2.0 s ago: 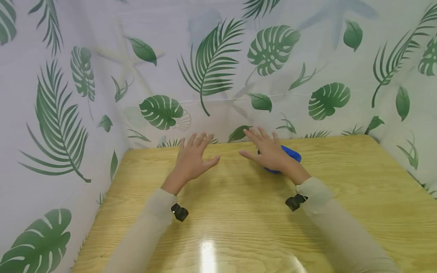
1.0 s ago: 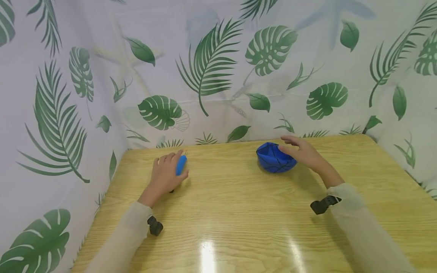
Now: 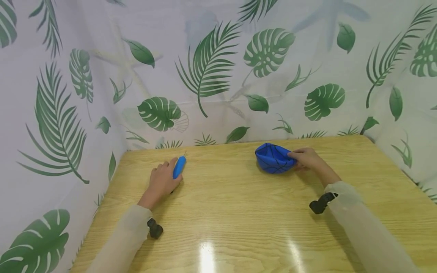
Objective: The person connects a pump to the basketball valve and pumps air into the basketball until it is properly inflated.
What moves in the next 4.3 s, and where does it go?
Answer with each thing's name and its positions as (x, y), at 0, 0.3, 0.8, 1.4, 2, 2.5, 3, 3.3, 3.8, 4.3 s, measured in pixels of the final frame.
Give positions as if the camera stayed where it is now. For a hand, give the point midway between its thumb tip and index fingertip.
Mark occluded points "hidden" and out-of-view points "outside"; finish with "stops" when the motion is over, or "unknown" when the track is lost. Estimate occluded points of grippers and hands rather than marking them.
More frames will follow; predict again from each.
deflated blue basketball: (275, 159) (273, 159) (268, 160) (266, 168) (270, 173) (271, 158) (265, 155) (261, 154) (250, 168) (250, 169)
light blue hand pump with black plunger: (178, 171) (178, 170) (180, 171) (181, 171) (181, 170) (184, 166) (191, 159) (194, 156) (198, 154) (200, 150)
left hand: (189, 163) (189, 163) (191, 165) (191, 168) (191, 168) (195, 165) (201, 159) (204, 156) (207, 154) (210, 151)
right hand: (290, 153) (288, 152) (281, 149) (274, 153) (273, 156) (276, 147) unknown

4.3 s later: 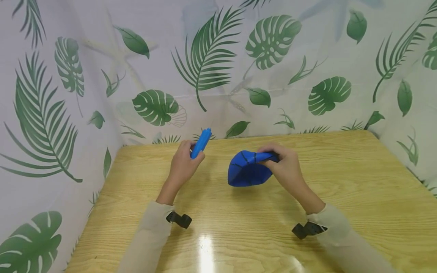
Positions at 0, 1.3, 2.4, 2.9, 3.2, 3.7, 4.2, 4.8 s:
deflated blue basketball: (251, 168) (241, 163) (239, 170) (250, 154) (254, 139) (254, 138) (257, 137) (254, 138)
light blue hand pump with black plunger: (199, 147) (198, 143) (196, 143) (197, 141) (204, 141) (208, 145) (213, 147) (213, 148)
left hand: (209, 147) (210, 144) (208, 143) (209, 139) (217, 138) (217, 141) (222, 146) (223, 146)
right hand: (261, 154) (255, 146) (248, 166) (254, 144) (257, 134) (256, 131) stops

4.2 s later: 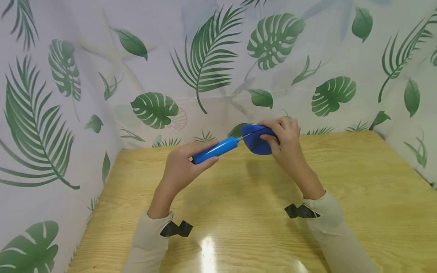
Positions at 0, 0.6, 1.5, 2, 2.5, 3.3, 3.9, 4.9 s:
deflated blue basketball: (259, 140) (256, 141) (253, 144) (249, 149) (248, 153) (249, 156) (248, 159) (254, 161)
light blue hand pump with black plunger: (214, 151) (214, 152) (211, 156) (208, 158) (206, 159) (206, 159) (209, 160) (211, 159)
left hand: (224, 150) (224, 150) (222, 153) (219, 156) (216, 157) (216, 158) (218, 158) (213, 158)
right hand: (263, 131) (260, 132) (255, 137) (251, 141) (250, 143) (248, 146) (245, 149) (249, 151)

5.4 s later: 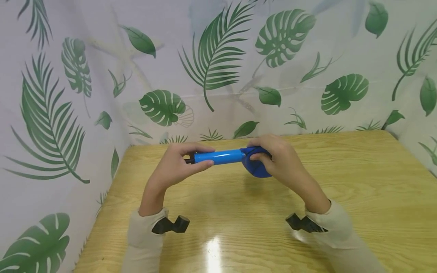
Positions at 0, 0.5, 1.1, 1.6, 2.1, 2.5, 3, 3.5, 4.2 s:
deflated blue basketball: (259, 162) (259, 160) (258, 161) (264, 161) (265, 157) (248, 145) (241, 151) stops
light blue hand pump with black plunger: (218, 158) (218, 156) (219, 156) (224, 157) (237, 171) (246, 182) (251, 186) (254, 184) (252, 174)
left hand: (221, 156) (220, 154) (221, 154) (226, 155) (242, 172) (256, 185) (260, 183) (262, 178) (259, 167)
right hand: (254, 150) (254, 149) (254, 150) (259, 150) (261, 149) (257, 152) (253, 155) (252, 154) (264, 174)

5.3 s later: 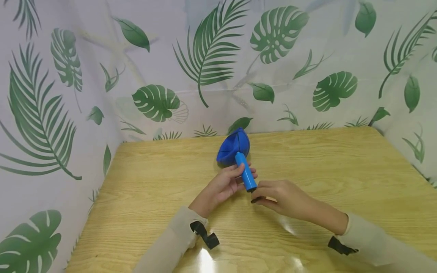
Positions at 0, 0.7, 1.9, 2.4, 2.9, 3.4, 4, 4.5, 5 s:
deflated blue basketball: (234, 148) (235, 147) (231, 143) (232, 143) (231, 142) (231, 143) (232, 142) (217, 140) (215, 144)
light blue hand pump with black plunger: (246, 173) (246, 173) (232, 163) (231, 163) (228, 162) (231, 161) (232, 163) (224, 158) (228, 163)
left hand: (251, 162) (249, 161) (239, 154) (238, 155) (235, 152) (238, 154) (240, 156) (232, 150) (235, 153)
right hand: (259, 197) (255, 204) (243, 185) (240, 191) (239, 214) (240, 190) (240, 187) (236, 196) (240, 209)

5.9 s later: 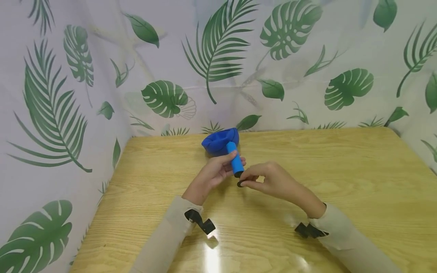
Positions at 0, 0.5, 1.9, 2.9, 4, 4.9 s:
right hand: (247, 180) (245, 186) (248, 183) (250, 207) (252, 181) (250, 185)

